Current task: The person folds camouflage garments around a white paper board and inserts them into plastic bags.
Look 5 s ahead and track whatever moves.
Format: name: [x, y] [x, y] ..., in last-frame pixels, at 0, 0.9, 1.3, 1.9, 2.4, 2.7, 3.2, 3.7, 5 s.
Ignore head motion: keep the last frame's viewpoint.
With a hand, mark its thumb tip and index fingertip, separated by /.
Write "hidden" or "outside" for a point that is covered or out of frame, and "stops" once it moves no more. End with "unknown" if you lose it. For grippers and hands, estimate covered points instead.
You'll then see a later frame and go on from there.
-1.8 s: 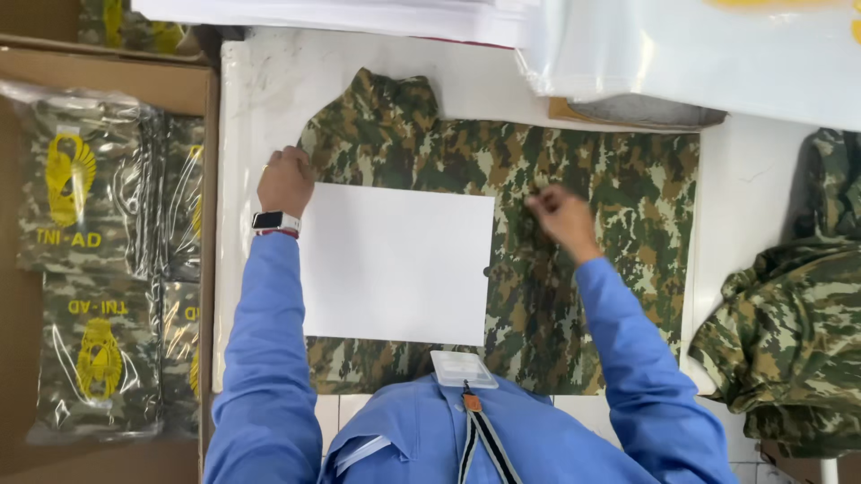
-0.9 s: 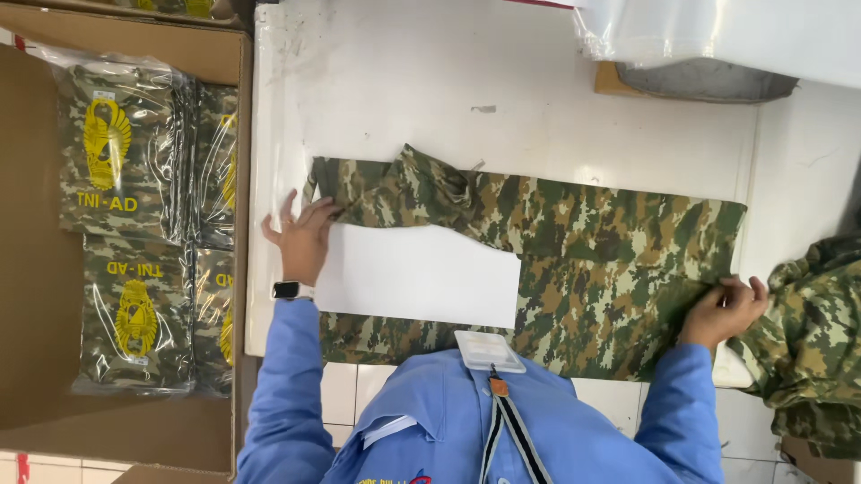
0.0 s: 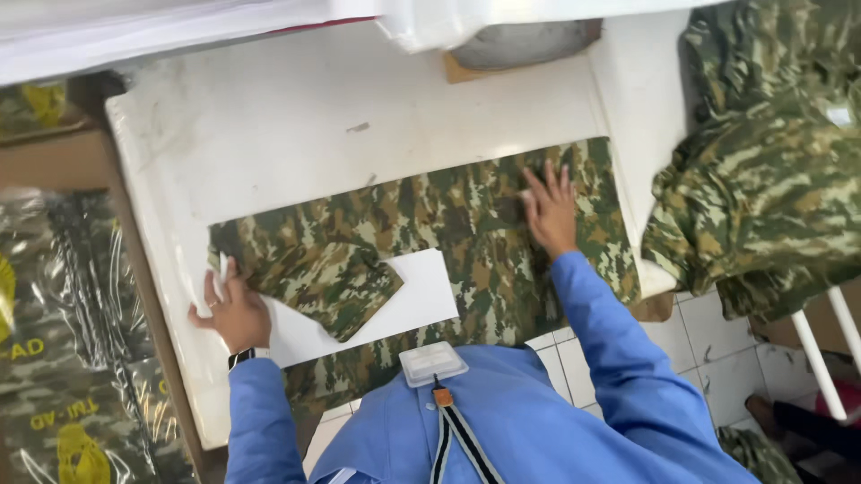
camouflage T-shirt: [451, 249] [459, 265] [470, 259] [472, 291] [456, 270] [436, 249] [427, 242] [418, 241] [435, 238]
left hand: [243, 294]/[243, 281] [375, 318]/[375, 287] [374, 318]/[363, 299] unknown
right hand: [526, 193]/[523, 169] [632, 289]/[657, 282] [633, 302]/[628, 299] [654, 294]/[638, 282] [644, 253]/[634, 232] [608, 210]/[610, 207] [423, 252]/[438, 245] [438, 236]/[438, 234] [507, 233]/[508, 230]

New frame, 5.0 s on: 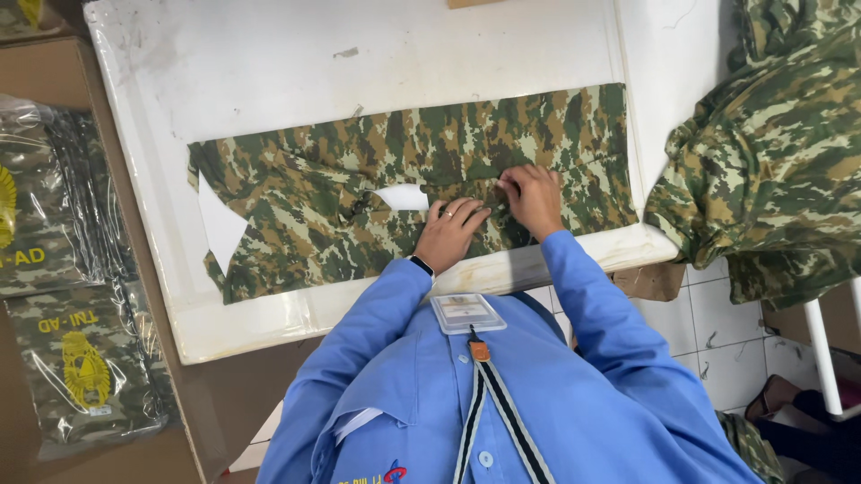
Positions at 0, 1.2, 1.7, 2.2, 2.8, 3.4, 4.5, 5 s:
camouflage T-shirt: [424, 181] [413, 190] [382, 202] [379, 189] [373, 189] [385, 176] [355, 189] [345, 191]
left hand: [471, 225]/[486, 211] [248, 276]/[223, 272] [225, 252]/[219, 257] [235, 197]/[232, 191] [239, 228]/[228, 219] [227, 226]/[209, 227] [230, 234]/[216, 231] [227, 238]/[209, 236]
right hand: [502, 183]/[504, 180] [300, 170]/[296, 150] [270, 160]/[286, 151] [253, 222]/[249, 208] [239, 216]/[240, 207] outside [231, 221]/[220, 220] [213, 222]/[210, 226]

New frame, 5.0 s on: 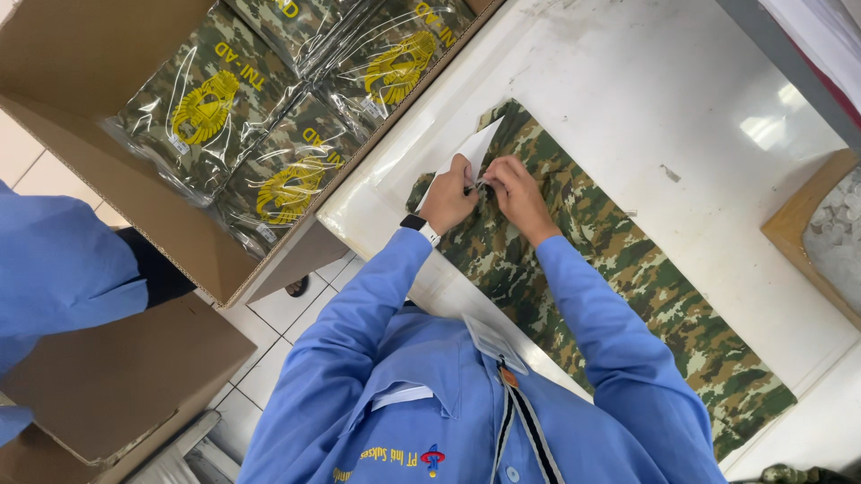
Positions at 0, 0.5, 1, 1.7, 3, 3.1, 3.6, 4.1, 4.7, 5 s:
camouflage T-shirt: [605, 276] [610, 275] [607, 284] [583, 276] [515, 217] [510, 207] [534, 246] [533, 256] [533, 246] [536, 246]
white paper board: [478, 142] [478, 142] [478, 142] [478, 142] [443, 147] [436, 140] [574, 152] [595, 180] [593, 166] [591, 166]
left hand: [473, 192]/[469, 179] [473, 188]/[470, 176] [469, 185]/[468, 175] [573, 256]/[583, 256] [447, 238]/[450, 227] [451, 236]/[442, 239] [499, 189]/[488, 171] [547, 168]/[540, 162] [535, 145]/[523, 139] [526, 141]/[518, 133]
right hand: [490, 178]/[488, 179] [484, 192]/[480, 178] [502, 216]/[492, 188] [736, 406]/[746, 379] [534, 173]/[543, 137] [578, 177]/[580, 153] [564, 322]/[584, 314] [647, 233]/[639, 227] [649, 210]/[658, 213] [642, 206]/[659, 213]

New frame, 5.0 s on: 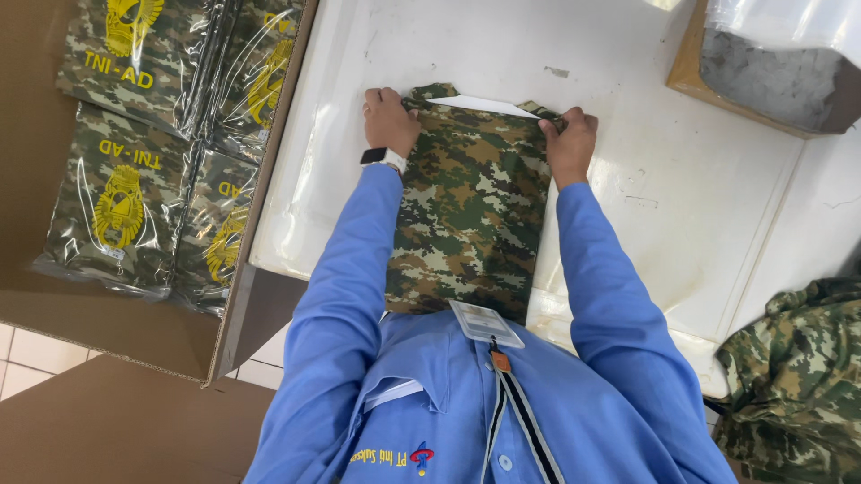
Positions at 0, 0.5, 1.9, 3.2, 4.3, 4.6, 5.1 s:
camouflage T-shirt: [471, 202] [504, 119] [546, 193] stops
white paper board: [482, 105] [551, 19] hidden hidden hidden hidden hidden
clear plastic bag with yellow logo: hidden hidden outside [677, 292] [672, 299] [662, 310] [600, 289]
left hand: [410, 110]/[397, 105] [440, 19]/outside [472, 271]/[477, 256] [561, 239]/[558, 226] [591, 268]/[583, 257] [585, 302]/[583, 281] [506, 245]/[505, 244]
right hand: [544, 121]/[563, 121] [649, 76]/[657, 71] outside [622, 354]/[617, 347] [625, 303]/[620, 302] [597, 256]/[599, 247] [502, 233]/[520, 242]

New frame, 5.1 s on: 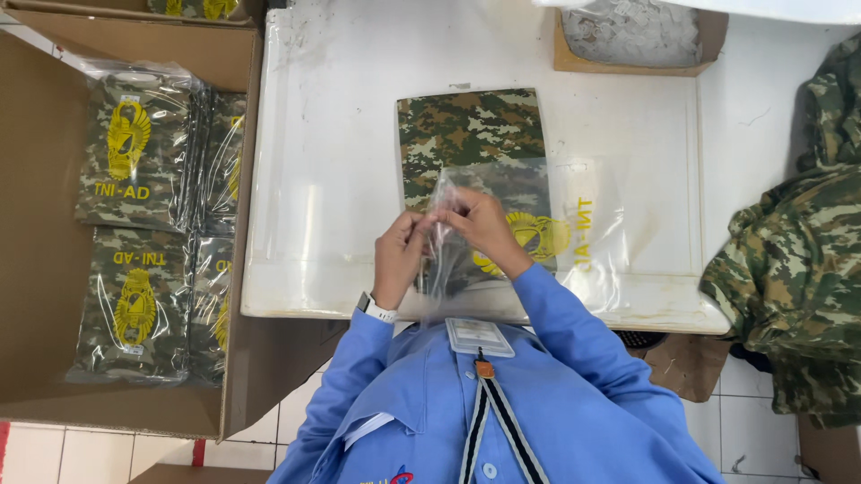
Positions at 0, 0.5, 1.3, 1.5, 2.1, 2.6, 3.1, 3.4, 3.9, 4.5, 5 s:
clear plastic bag with yellow logo: [525, 235] [401, 230] [417, 172] [397, 125] outside [450, 34] [465, 45] [464, 46] [464, 56] [455, 51] [438, 70]
left hand: [431, 219]/[433, 220] [328, 171]/[326, 172] [367, 124]/[360, 89] [293, 91]/[300, 87] [215, 67]/[189, 39] [397, 84]/[384, 45] [411, 76]/[406, 64] [409, 81]/[402, 68] [410, 91]/[397, 81] [400, 104]/[390, 83] [391, 133]/[373, 119]
right hand: [429, 213]/[448, 217] [395, 207]/[399, 178] [407, 82]/[414, 77] [416, 20]/[431, 41] [395, 34]/[399, 33] [533, 69]/[539, 64] [549, 73]/[550, 82] [552, 90]/[547, 102] [535, 154]/[539, 152] [399, 148]/[403, 148] [439, 135]/[431, 114]

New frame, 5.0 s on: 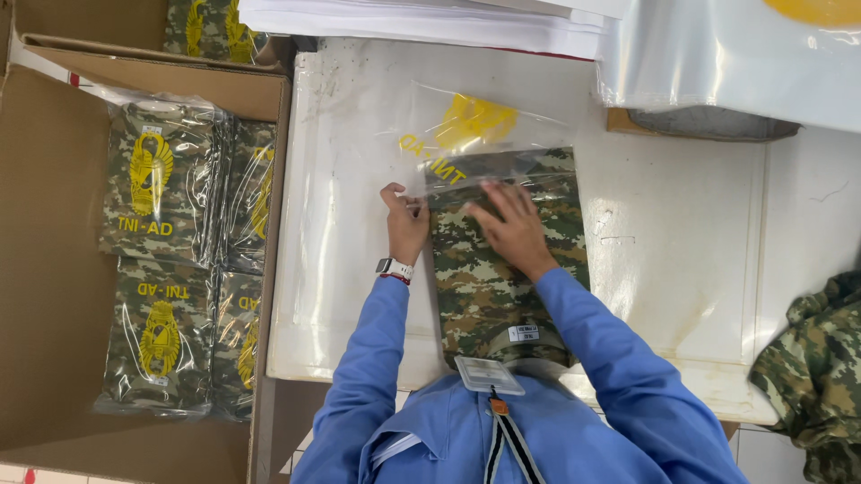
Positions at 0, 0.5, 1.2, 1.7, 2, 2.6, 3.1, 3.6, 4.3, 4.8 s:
camouflage T-shirt: [506, 258] [492, 272] [492, 272] [477, 278] [476, 216] [403, 116] [390, 119] stops
clear plastic bag with yellow logo: [478, 137] [478, 148] [490, 253] [478, 276] [475, 223] [400, 126] [390, 128] stops
camouflage T-shirt: [810, 376] [810, 376] [810, 376] [810, 376] [810, 376] [810, 376] [810, 376] [810, 376] outside outside
left hand: [424, 202]/[405, 188] [417, 197]/[405, 180] [402, 315]/[399, 316] [396, 369]/[398, 363] [391, 339]/[400, 323] [336, 317]/[314, 295] [357, 317]/[355, 296] [400, 326]/[415, 306] [800, 403]/[799, 380] outside
right hand: [478, 217]/[471, 200] [542, 203]/[569, 195] [551, 353]/[559, 350] [541, 389]/[551, 391] [543, 353]/[549, 346] [455, 188]/[469, 173] [437, 251]/[435, 235] [551, 373]/[549, 355] [829, 451]/[820, 454] outside

